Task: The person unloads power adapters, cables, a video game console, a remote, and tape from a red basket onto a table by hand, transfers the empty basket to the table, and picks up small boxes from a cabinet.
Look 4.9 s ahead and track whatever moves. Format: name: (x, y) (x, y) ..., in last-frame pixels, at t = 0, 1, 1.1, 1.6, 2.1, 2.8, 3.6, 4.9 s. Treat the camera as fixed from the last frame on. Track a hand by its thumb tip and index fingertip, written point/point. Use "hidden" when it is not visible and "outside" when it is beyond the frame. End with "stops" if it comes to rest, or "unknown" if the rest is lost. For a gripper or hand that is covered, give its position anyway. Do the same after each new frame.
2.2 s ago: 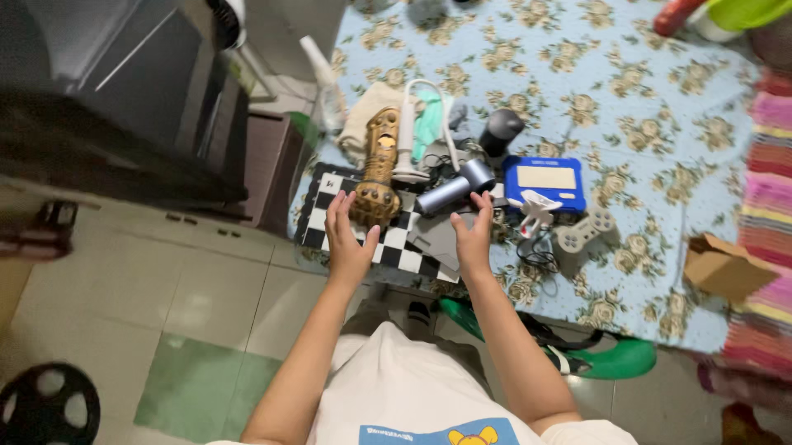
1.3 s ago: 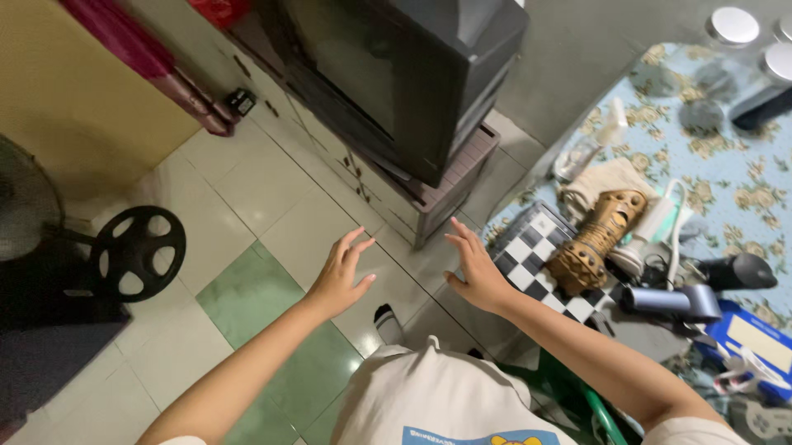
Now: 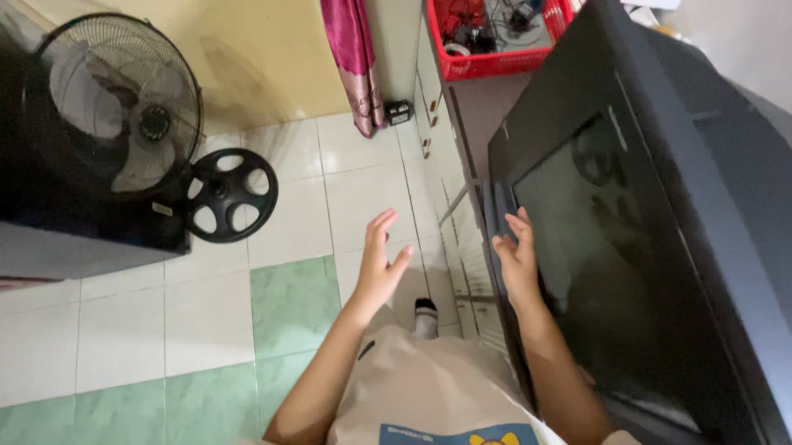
black power adapter with white label and cable: (521, 17) (521, 17) (521, 17) (521, 17) (521, 17) (460, 41) (467, 5) outside
left hand: (410, 247)/(396, 213) (357, 76)/(356, 57) (355, 58)/(356, 41) (393, 15)/(395, 2) (425, 23)/(430, 5) (444, 31)/(447, 31) outside outside
right hand: (497, 241)/(507, 218) (449, 91)/(456, 78) (447, 73)/(454, 62) (446, 39)/(454, 35) (451, 40)/(460, 40) (457, 31)/(460, 45) outside outside

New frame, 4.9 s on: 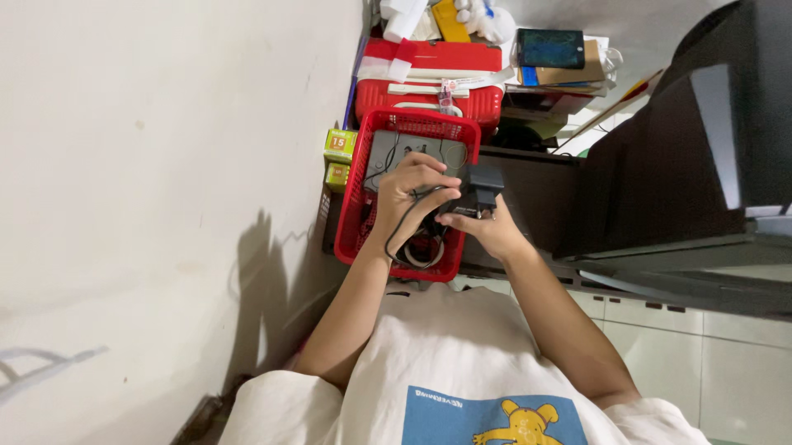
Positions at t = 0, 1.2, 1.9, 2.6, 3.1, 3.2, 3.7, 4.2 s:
black power adapter with white label and cable: (475, 193) (615, 287) outside outside outside outside outside outside
left hand: (457, 193)/(454, 180) (523, 258)/(527, 246) (729, 341)/(714, 348) outside outside outside outside outside
right hand: (448, 219)/(451, 191) (562, 276)/(581, 270) outside outside outside outside outside outside

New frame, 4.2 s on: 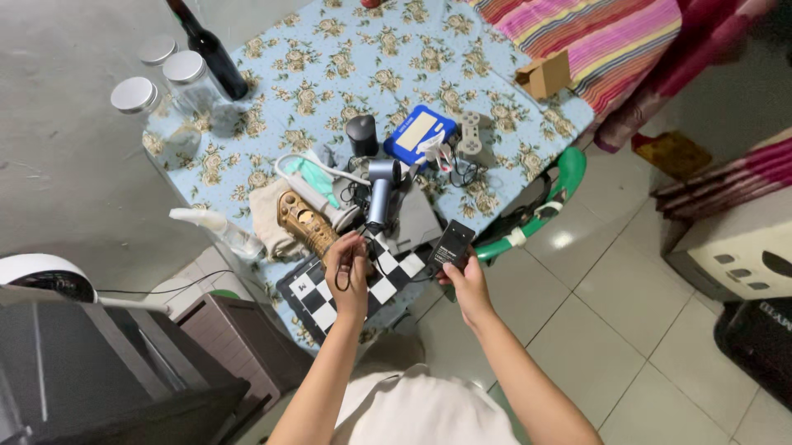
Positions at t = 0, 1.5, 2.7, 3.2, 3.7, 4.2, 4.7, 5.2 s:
black power adapter with white label and cable: (450, 248) (424, 180) (424, 180) hidden hidden hidden hidden hidden
left hand: (360, 247)/(358, 239) (369, 245)/(352, 239) outside outside outside outside outside outside
right hand: (446, 260)/(452, 242) (420, 219)/(426, 180) outside/(213, 424) outside outside outside outside outside

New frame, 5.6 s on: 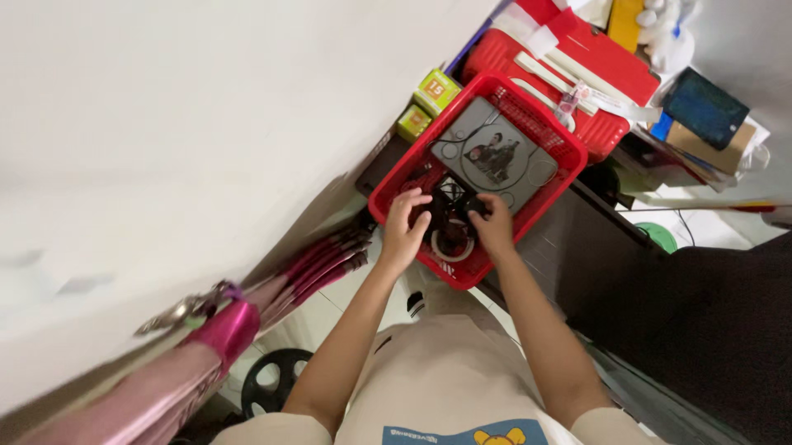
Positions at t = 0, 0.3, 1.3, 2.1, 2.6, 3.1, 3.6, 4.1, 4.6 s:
small black cylindrical device: (475, 208) (466, 215) (465, 230) (493, 365) outside outside outside outside outside
left hand: (428, 216)/(428, 201) (441, 192)/(440, 181) (470, 237)/(473, 208) (479, 387)/(515, 352) outside outside outside outside outside
right hand: (474, 212)/(482, 197) (463, 221)/(477, 197) (494, 235)/(493, 223) (520, 418)/(510, 386) outside outside outside outside outside

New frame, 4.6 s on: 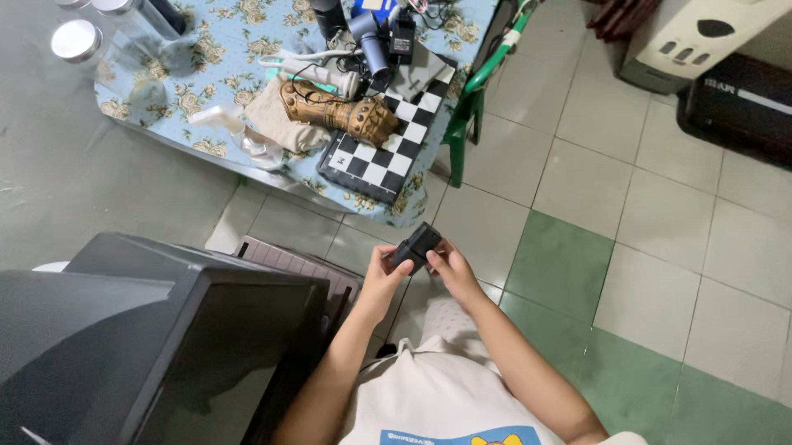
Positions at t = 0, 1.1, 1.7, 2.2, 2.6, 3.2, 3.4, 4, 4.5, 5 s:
small black cylindrical device: (415, 248) (393, 135) (408, 125) (408, 125) hidden hidden hidden hidden hidden hidden
left hand: (408, 261)/(398, 249) (385, 150)/(369, 140) (358, 202)/(325, 202) (327, 376)/(289, 394) outside outside outside outside outside outside
right hand: (432, 251)/(427, 243) (391, 132)/(383, 109) (368, 160)/(358, 127) (341, 311)/(325, 251) outside outside outside outside outside outside

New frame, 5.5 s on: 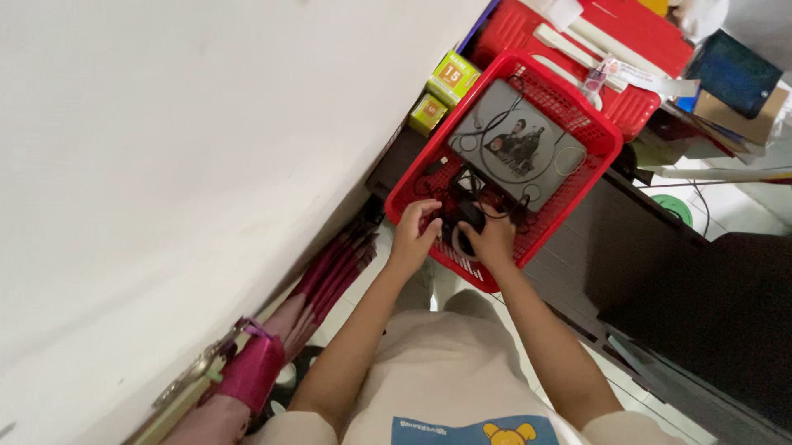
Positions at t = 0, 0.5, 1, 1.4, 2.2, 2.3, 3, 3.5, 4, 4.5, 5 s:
plain black power adapter with cable: (469, 216) (478, 227) (525, 234) (653, 283) (594, 280) (604, 290) (503, 250) (642, 307) (589, 307) (567, 385) (509, 439)
left hand: (439, 221)/(438, 204) (509, 256)/(503, 213) (546, 260)/(556, 245) (496, 270)/(493, 268) (504, 268)/(490, 260) (498, 258)/(492, 251) (528, 288)/(524, 283) (468, 242)/(463, 239) (456, 190)/(463, 214) (578, 326)/(572, 341) outside
right hand: (462, 224)/(478, 205) (515, 240)/(515, 222) (541, 275)/(565, 256) (678, 328)/(711, 327) (600, 296)/(631, 301) (626, 307)/(655, 317) (517, 292)/(532, 272) (651, 333)/(704, 348) (619, 347)/(646, 354) outside outside

